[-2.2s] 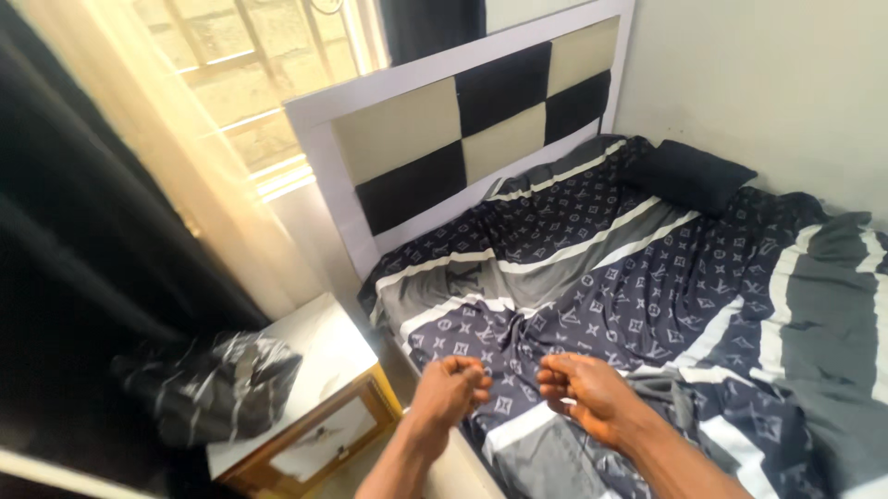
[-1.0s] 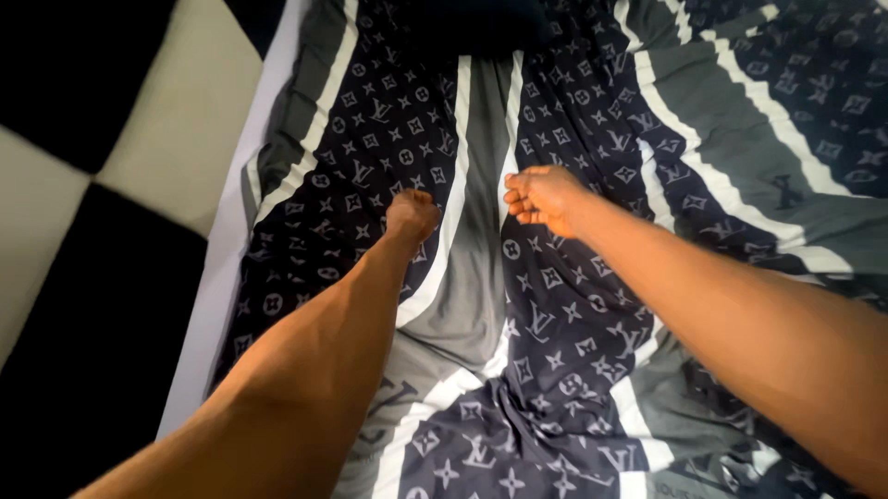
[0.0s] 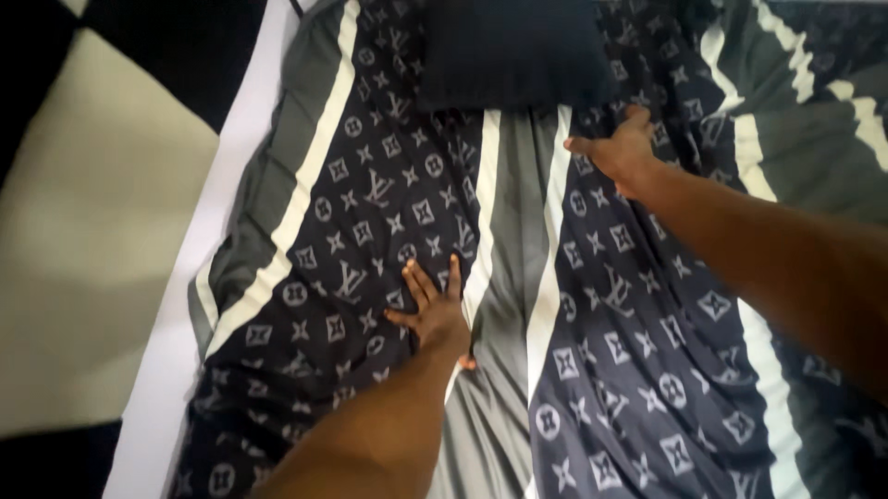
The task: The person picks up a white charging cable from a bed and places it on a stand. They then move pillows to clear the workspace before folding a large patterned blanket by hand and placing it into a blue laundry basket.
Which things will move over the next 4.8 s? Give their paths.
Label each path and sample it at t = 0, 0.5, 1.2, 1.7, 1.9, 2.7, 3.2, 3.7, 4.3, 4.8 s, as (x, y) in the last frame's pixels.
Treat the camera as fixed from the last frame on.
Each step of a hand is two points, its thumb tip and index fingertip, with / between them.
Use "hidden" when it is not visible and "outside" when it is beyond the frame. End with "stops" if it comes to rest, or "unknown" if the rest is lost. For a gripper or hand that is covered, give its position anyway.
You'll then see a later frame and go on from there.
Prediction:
navy blue cushion: (513, 53) (513, 53) (452, 111) (519, 243) (530, 279) outside outside outside hidden hidden
left hand: (470, 353)/(448, 254) (467, 369)/(433, 262) (465, 363)/(427, 263) (462, 380)/(440, 295) (460, 362)/(458, 291) (522, 491)/(495, 436) unknown
right hand: (572, 147)/(621, 117) (551, 112)/(561, 112) (484, 176)/(485, 182) (600, 310)/(595, 316) (608, 358)/(603, 356) outside unknown

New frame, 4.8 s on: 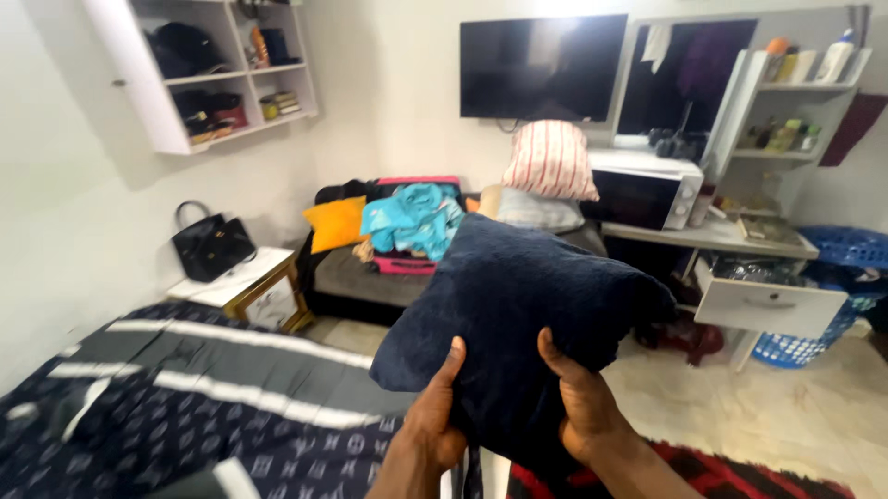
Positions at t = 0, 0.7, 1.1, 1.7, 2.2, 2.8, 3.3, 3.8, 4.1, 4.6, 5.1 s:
navy blue cushion: (516, 326) (499, 252) (461, 219) (383, 229) (327, 219) (321, 202) (331, 206) (331, 206) hidden hidden hidden
left hand: (456, 342)/(483, 361) (472, 208)/(479, 211) (448, 186)/(453, 187) (364, 180)/(368, 193) (306, 186)/(296, 210) (311, 159)/(301, 170) (320, 168)/(314, 176) (279, 193)/(274, 202) (282, 218)/(278, 225) (304, 240)/(297, 250) (238, 246)/(232, 256)
right hand: (547, 333)/(527, 322) (579, 205)/(566, 223) (533, 189)/(528, 195) (415, 165)/(412, 181) (341, 157)/(341, 167) (321, 165)/(318, 177) (325, 190)/(326, 194) (276, 200)/(278, 204) (272, 216)/(274, 221) (286, 236)/(285, 243) (222, 245)/(220, 252)

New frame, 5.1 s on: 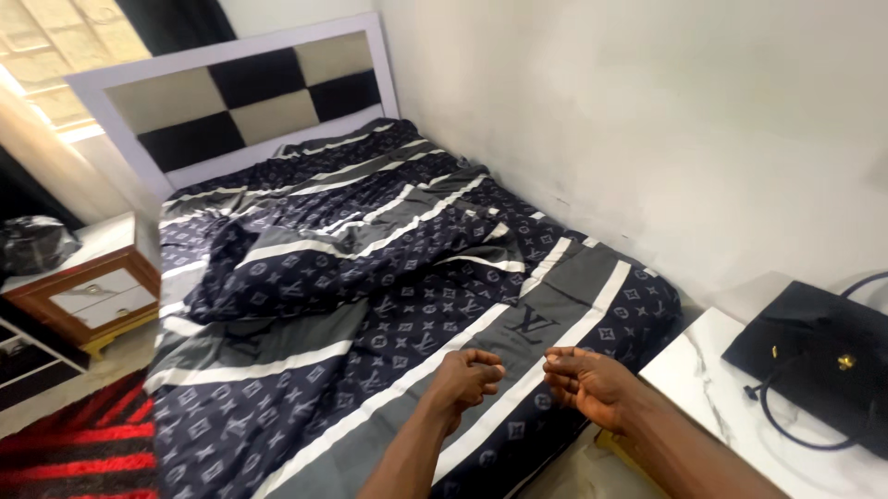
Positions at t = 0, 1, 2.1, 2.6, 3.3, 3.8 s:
large patterned blanket: (375, 319) (375, 319) (375, 319) (440, 285) (462, 247) (446, 258)
left hand: (502, 374)/(498, 366) (552, 301)/(547, 300) (528, 314)/(515, 317) (514, 302)/(501, 299) (569, 265)/(567, 270) (533, 265)/(536, 271)
right hand: (553, 357)/(550, 355) (633, 286)/(629, 286) (646, 355)/(649, 349) (646, 345)/(646, 345) (595, 290)/(595, 288) (577, 274)/(565, 278)

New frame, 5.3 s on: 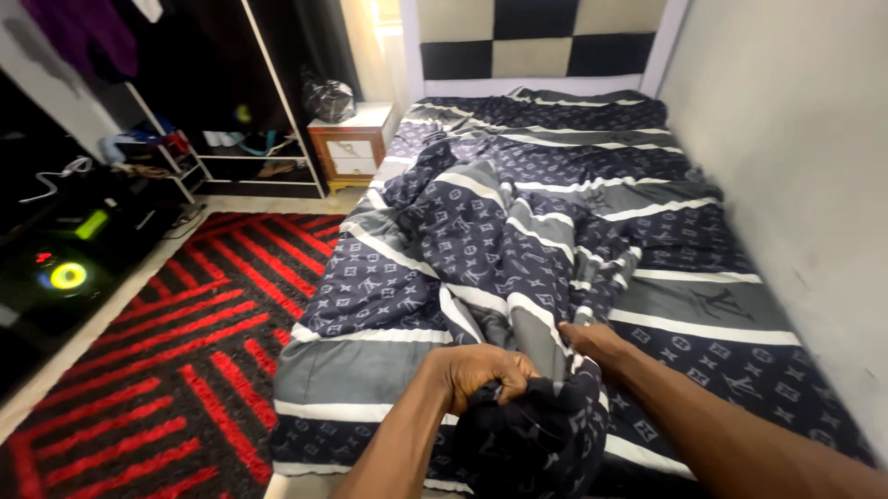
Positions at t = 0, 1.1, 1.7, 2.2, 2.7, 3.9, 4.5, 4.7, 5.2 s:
large patterned blanket: (458, 298) (375, 321) (295, 308) (272, 287) (332, 263) (399, 273) (415, 228) stops
left hand: (480, 415)/(494, 403) (206, 387)/(241, 352) (23, 368)/(64, 353) (215, 329)/(237, 318) (224, 389)/(239, 383) (159, 235)/(165, 242) (259, 167)/(267, 172) (290, 150)/(296, 154) (349, 152)/(352, 157)
right hand: (559, 342)/(569, 305) (476, 309)/(471, 316) (382, 314)/(384, 325) (196, 296)/(205, 327) (339, 278)/(335, 285) (382, 343)/(396, 335) (373, 253)/(382, 266) (370, 209)/(379, 218) (375, 153)/(388, 161)

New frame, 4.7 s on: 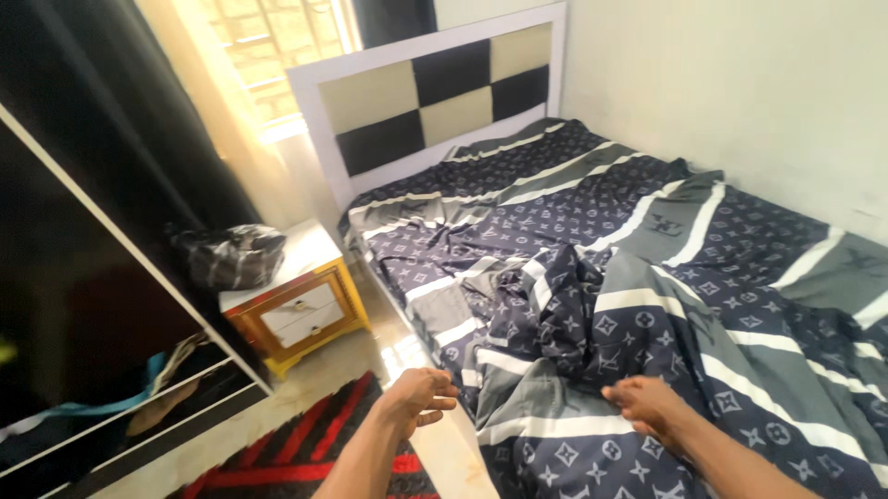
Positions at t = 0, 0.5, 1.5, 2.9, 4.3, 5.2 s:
patterned pillowcase: (552, 305) (552, 305) (526, 427) (597, 341) (687, 315) (743, 459)
left hand: (448, 381)/(452, 380) (457, 320)/(461, 325) (515, 306)/(514, 328) (528, 243)/(526, 256) (614, 94)/(638, 116) (753, 295)/(718, 291)
right hand: (609, 393)/(614, 396) (542, 308)/(549, 309) (528, 382)/(535, 399) (764, 367)/(773, 357) outside outside

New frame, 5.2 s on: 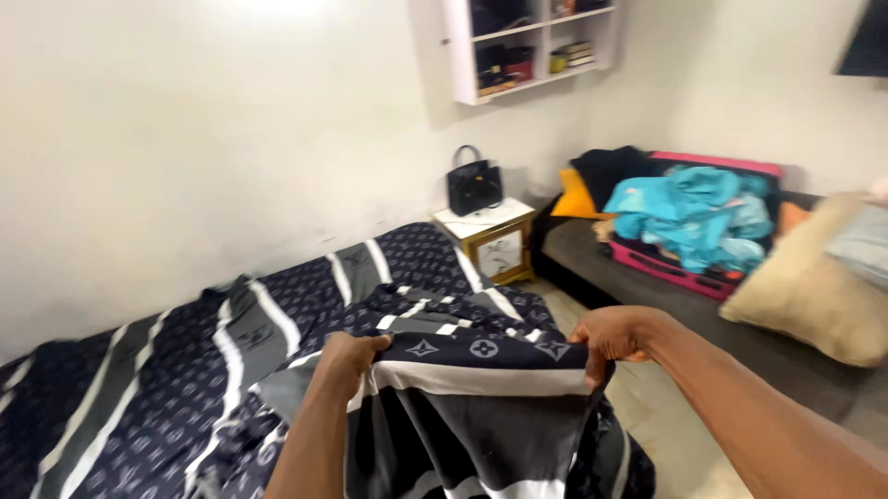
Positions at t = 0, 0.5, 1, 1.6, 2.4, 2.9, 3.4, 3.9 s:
patterned pillowcase: (472, 409) (598, 356) (796, 472) outside hidden hidden hidden hidden
left hand: (389, 337)/(369, 353) (499, 352)/(487, 326) (721, 483)/(820, 406) outside unknown
right hand: (595, 383)/(570, 365) (746, 315)/(751, 324) outside outside unknown

